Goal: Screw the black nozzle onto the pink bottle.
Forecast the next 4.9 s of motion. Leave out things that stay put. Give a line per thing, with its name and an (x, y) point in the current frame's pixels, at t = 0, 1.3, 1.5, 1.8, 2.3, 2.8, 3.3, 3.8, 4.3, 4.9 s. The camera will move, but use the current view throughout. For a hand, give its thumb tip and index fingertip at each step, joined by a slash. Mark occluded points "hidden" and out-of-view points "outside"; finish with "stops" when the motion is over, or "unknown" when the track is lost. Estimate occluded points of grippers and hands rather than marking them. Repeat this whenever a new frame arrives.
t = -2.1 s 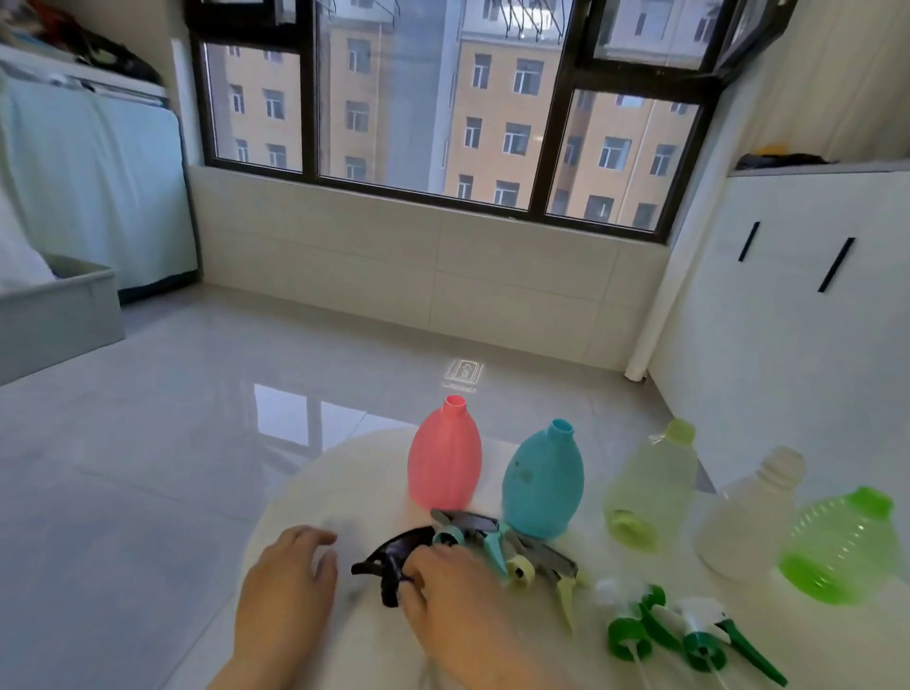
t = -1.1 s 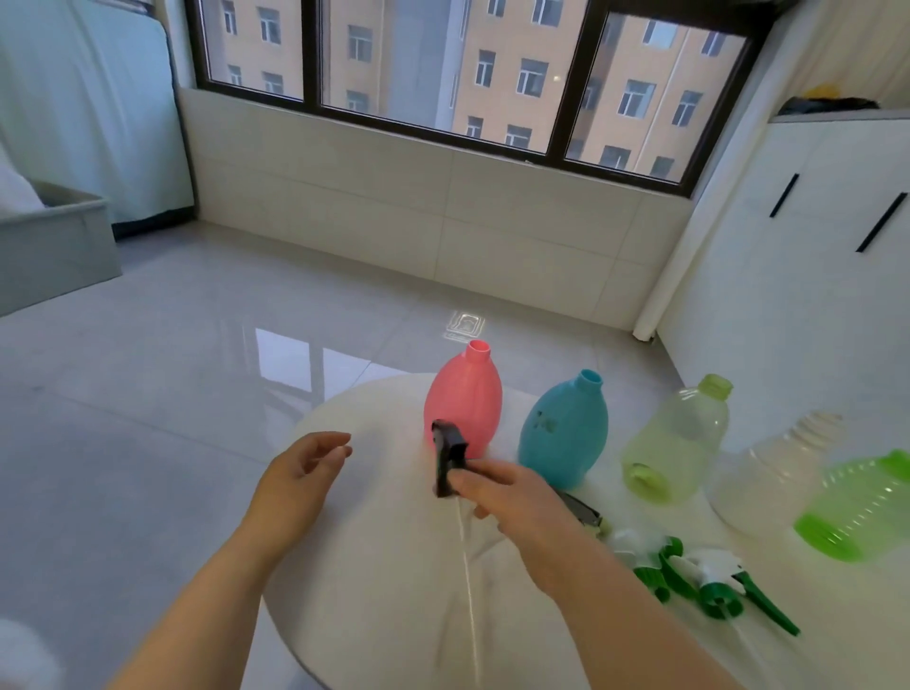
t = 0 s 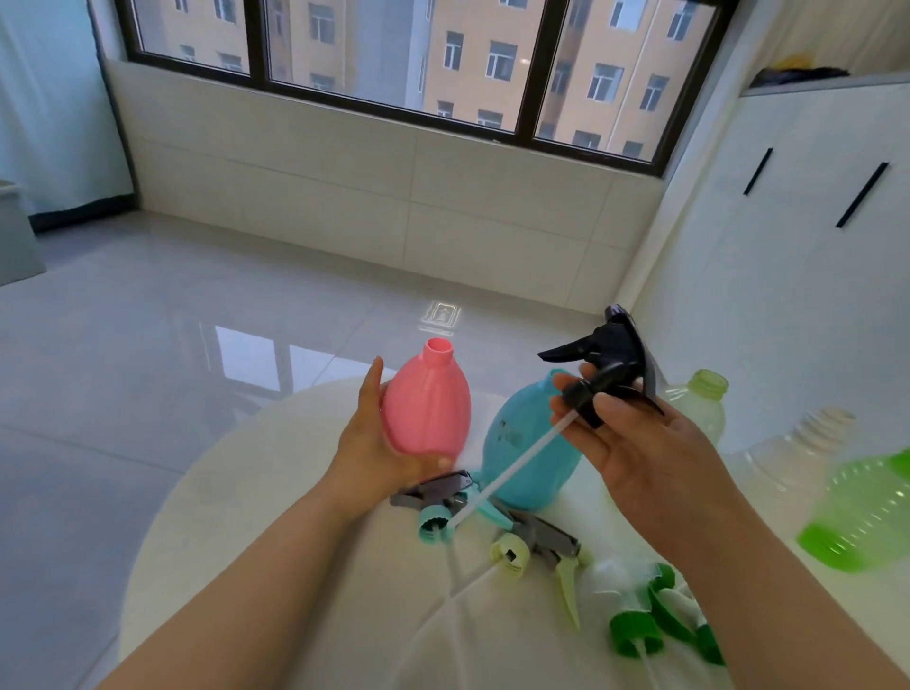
black spray nozzle: (611, 356) (572, 395) (520, 420) (505, 416) (497, 429) (483, 422) (480, 439) (496, 456) (467, 413) (477, 447)
pink bottle: (427, 405) (425, 572) (413, 574) (405, 570) (413, 564) (412, 556) (411, 563) (404, 568) (410, 576) (404, 575)
left hand: (454, 464)/(382, 352) (452, 679)/(412, 480) (437, 675)/(399, 488) (430, 675)/(389, 489) (452, 649)/(386, 470) (444, 632)/(373, 466) (447, 650)/(380, 469) (439, 653)/(380, 485) (448, 662)/(392, 502) (436, 674)/(389, 492)
right hand: (600, 405)/(575, 376) (521, 438)/(526, 424) (482, 467)/(477, 449) (464, 470)/(460, 435) (427, 451)/(473, 459) (449, 471)/(439, 450) (483, 413)/(459, 399) (488, 360)/(447, 340) (432, 424)/(477, 455) (453, 467)/(469, 452)

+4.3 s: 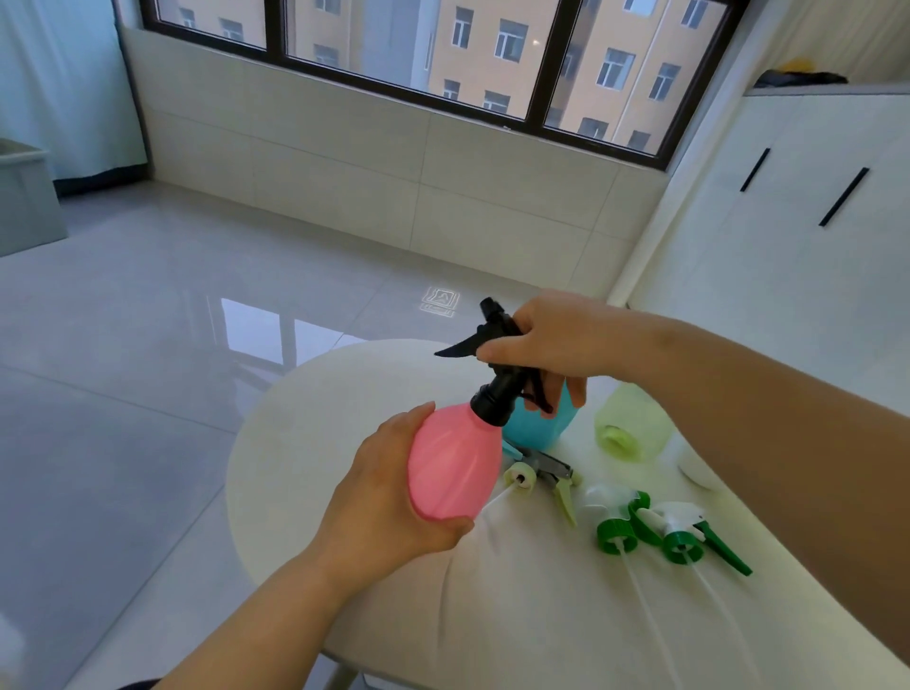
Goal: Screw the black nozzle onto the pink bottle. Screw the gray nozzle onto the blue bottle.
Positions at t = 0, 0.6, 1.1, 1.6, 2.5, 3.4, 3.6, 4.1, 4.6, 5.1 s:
black spray nozzle: (500, 349) (507, 373) (536, 391) (490, 358) (453, 344) (545, 279) (540, 291) (479, 244) (455, 273) (453, 275)
pink bottle: (455, 464) (450, 462) (451, 461) (451, 464) (435, 470) (437, 410) (433, 416) (439, 349) (429, 369) (432, 364)
left hand: (479, 528)/(444, 409) (471, 531)/(441, 403) (469, 529)/(446, 404) (472, 532)/(448, 402) (443, 515)/(437, 397) (419, 444)/(426, 384) (411, 449)/(422, 392) (385, 427)/(355, 377) (406, 471)/(384, 417) (408, 467)/(384, 419)
right hand: (473, 357)/(505, 382) (489, 387)/(498, 381) (564, 369)/(465, 346) (486, 376)/(524, 385) (410, 407)/(408, 389) (469, 316)/(460, 328) (472, 331)/(464, 339) (439, 283)/(449, 280) (418, 301)/(438, 302) (466, 381)/(477, 390)

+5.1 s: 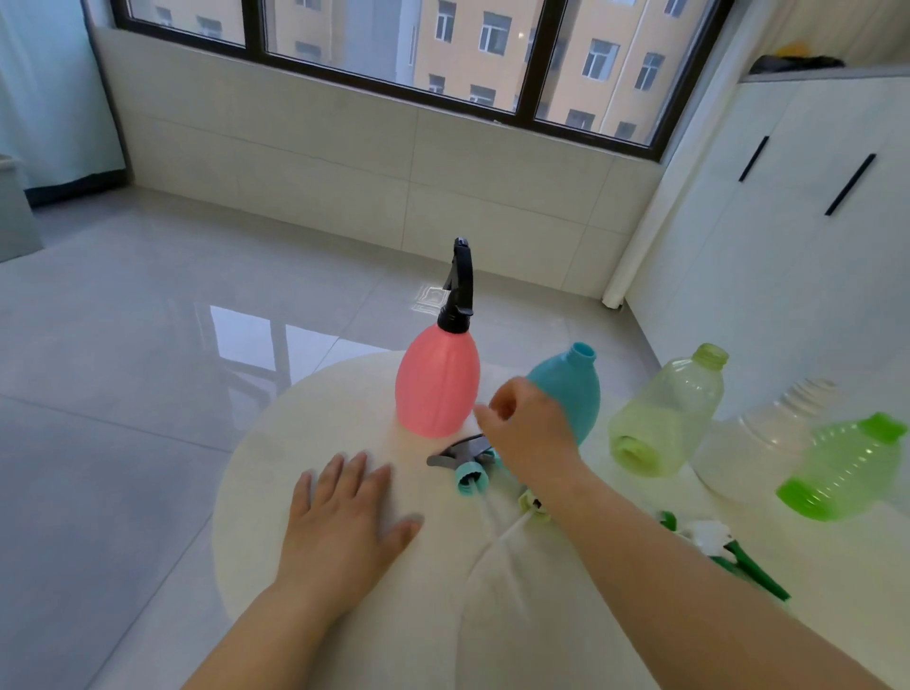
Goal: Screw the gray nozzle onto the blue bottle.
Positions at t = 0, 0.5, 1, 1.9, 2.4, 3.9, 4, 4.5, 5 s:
gray and blue spray nozzle: (465, 455) (462, 454) (677, 383) (887, 451) outside (784, 458) (790, 452) (765, 486) (789, 457)
blue bottle: (567, 396) (567, 396) (567, 396) (586, 403) (614, 510) (644, 514) (642, 516) (648, 505) (668, 540)
left hand: (417, 498)/(387, 443) (418, 496)/(389, 443) (467, 521)/(446, 471) (591, 435)/(547, 361) (582, 571)/(597, 456) (597, 483)/(557, 442) (551, 463)/(597, 461) (653, 581)/(596, 443) (709, 616)/(613, 456)
right hand: (477, 400)/(490, 410) (449, 472)/(442, 452) (675, 420)/(637, 396) (850, 474)/(841, 452) outside (726, 481)/(699, 439) (742, 485)/(700, 428) (708, 466)/(689, 457) (747, 467)/(698, 436)

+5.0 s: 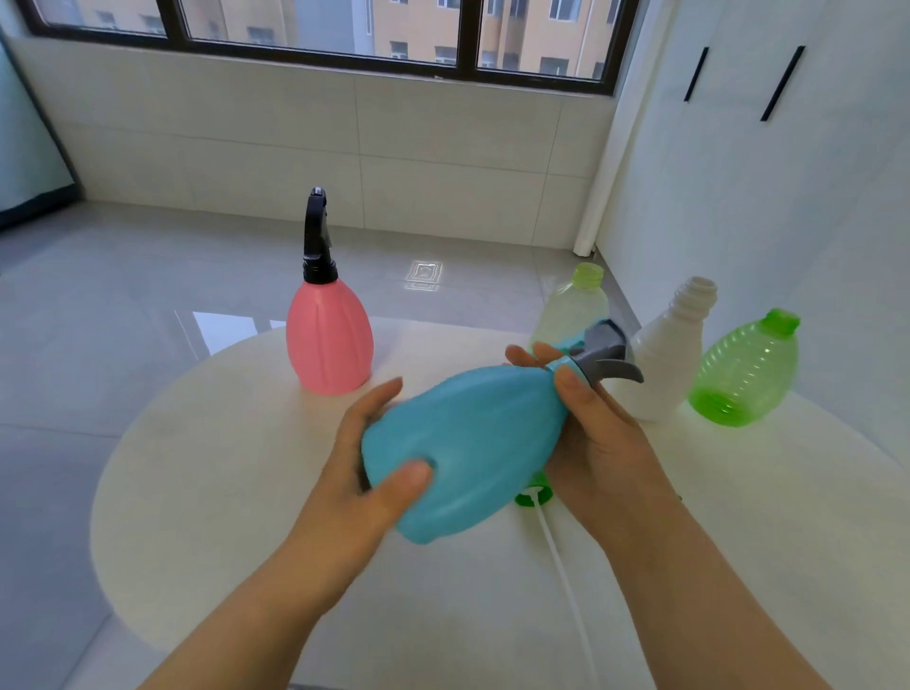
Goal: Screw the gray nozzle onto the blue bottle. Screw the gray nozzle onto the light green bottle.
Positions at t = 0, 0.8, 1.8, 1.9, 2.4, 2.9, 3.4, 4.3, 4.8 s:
gray and blue spray nozzle: (599, 354) (605, 356) (581, 352) (564, 344) (470, 188) (434, 239) stops
blue bottle: (464, 448) (461, 454) (422, 464) (414, 457) (421, 321) (418, 342) stops
gray and light green spray nozzle: (468, 429) (468, 429) (468, 429) (468, 429) (468, 429) (468, 429) (468, 429) (436, 413) (464, 398)
left hand: (451, 506)/(421, 377) (470, 558)/(409, 401) (420, 554)/(354, 428) (415, 540)/(346, 424) (358, 490)/(336, 404) (350, 475)/(356, 431) (342, 473)/(356, 433) (292, 489)/(320, 442) (306, 482)/(316, 439)
right hand: (561, 371)/(531, 350) (557, 361)/(512, 353) (497, 365)/(475, 366) (482, 353)/(465, 358) (417, 232)/(430, 229) (397, 267)/(416, 265) (400, 296)/(459, 264) (407, 422)/(442, 408) (438, 409)/(449, 420)

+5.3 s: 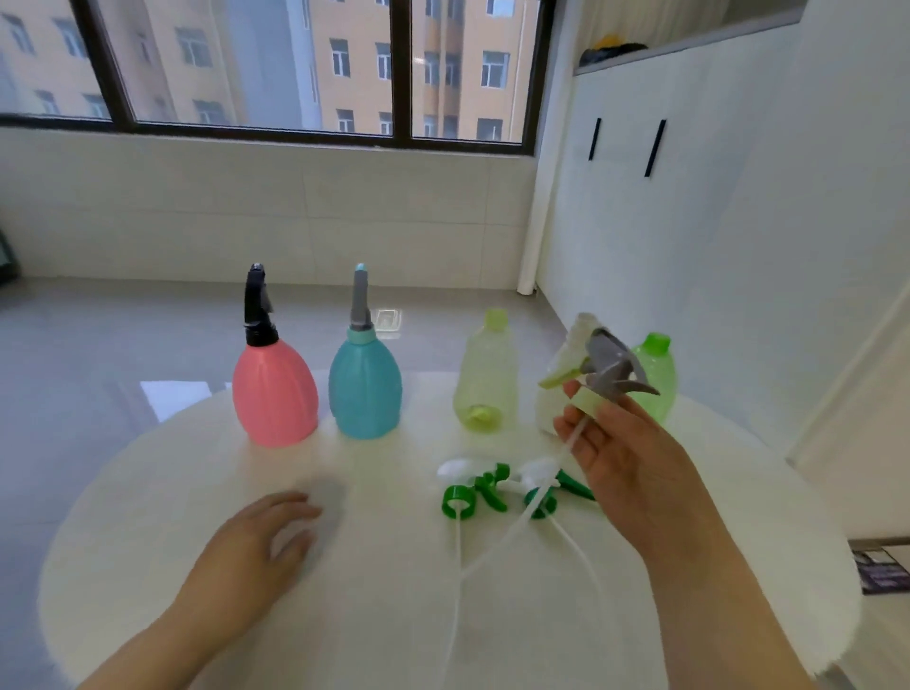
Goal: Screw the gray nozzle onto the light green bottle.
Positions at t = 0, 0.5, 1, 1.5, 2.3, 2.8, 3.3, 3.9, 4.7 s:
gray and light green spray nozzle: (607, 366) (700, 407) (711, 417) (733, 403) (613, 389) (527, 399) (490, 389) (441, 374) (385, 368)
light green translucent bottle: (486, 376) (494, 371) (497, 361) (406, 493) (442, 504) (444, 503) (431, 491) (387, 482) (377, 492)
left hand: (309, 537)/(326, 515) (511, 384)/(455, 327) (521, 366)/(475, 326) (411, 542)/(433, 431) (454, 560)/(453, 460) (462, 555)/(453, 464) (466, 538)/(413, 439) (414, 544)/(358, 442) (391, 532)/(385, 429)
right hand: (594, 407)/(584, 386) (682, 431)/(673, 410) (693, 438)/(686, 420) (722, 411)/(708, 396) (580, 415)/(578, 395) (505, 442)/(499, 411) (450, 414)/(470, 405) (402, 400)/(425, 385) (360, 432)/(371, 399)

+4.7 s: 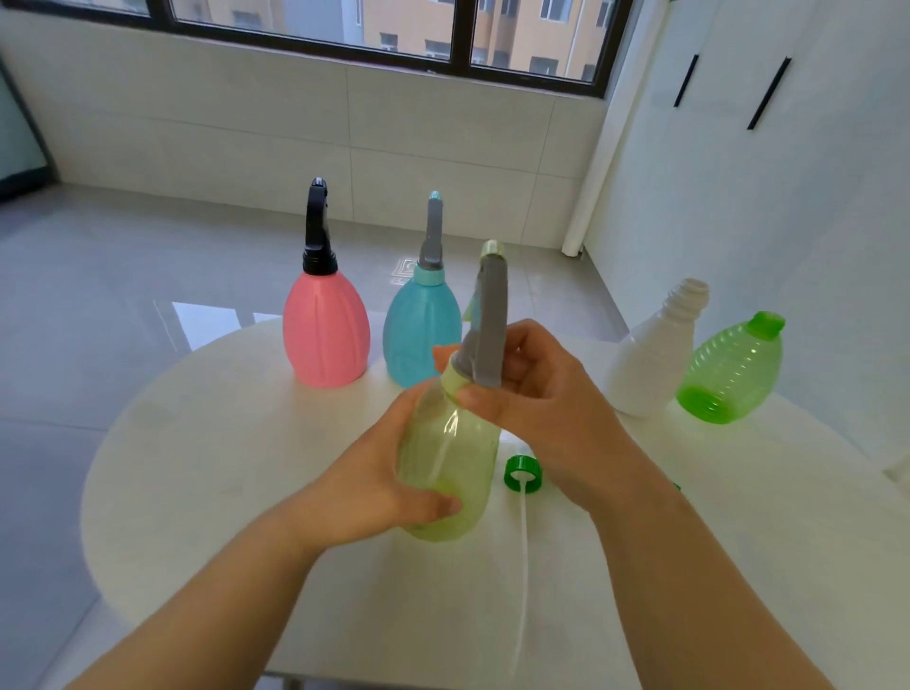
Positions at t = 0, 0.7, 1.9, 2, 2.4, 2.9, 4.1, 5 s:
gray and light green spray nozzle: (486, 316) (481, 321) (496, 337) (495, 338) (487, 327) (510, 338) (520, 317) (578, 277)
light green translucent bottle: (448, 458) (457, 460) (454, 483) (455, 483) (453, 474) (456, 477) (480, 462) (500, 433)
left hand: (464, 507)/(463, 388) (508, 490)/(447, 394) (490, 515)/(462, 412) (484, 518)/(462, 414) (487, 508)/(455, 408) (494, 517)/(455, 427) (513, 540)/(471, 427) (491, 503)/(441, 403)
right hand: (445, 390)/(462, 352) (442, 387)/(458, 348) (428, 382)/(470, 351) (423, 401)/(435, 352) (424, 380)/(435, 356) (429, 352)/(431, 371) (440, 378)/(457, 373) (519, 325)/(517, 309)

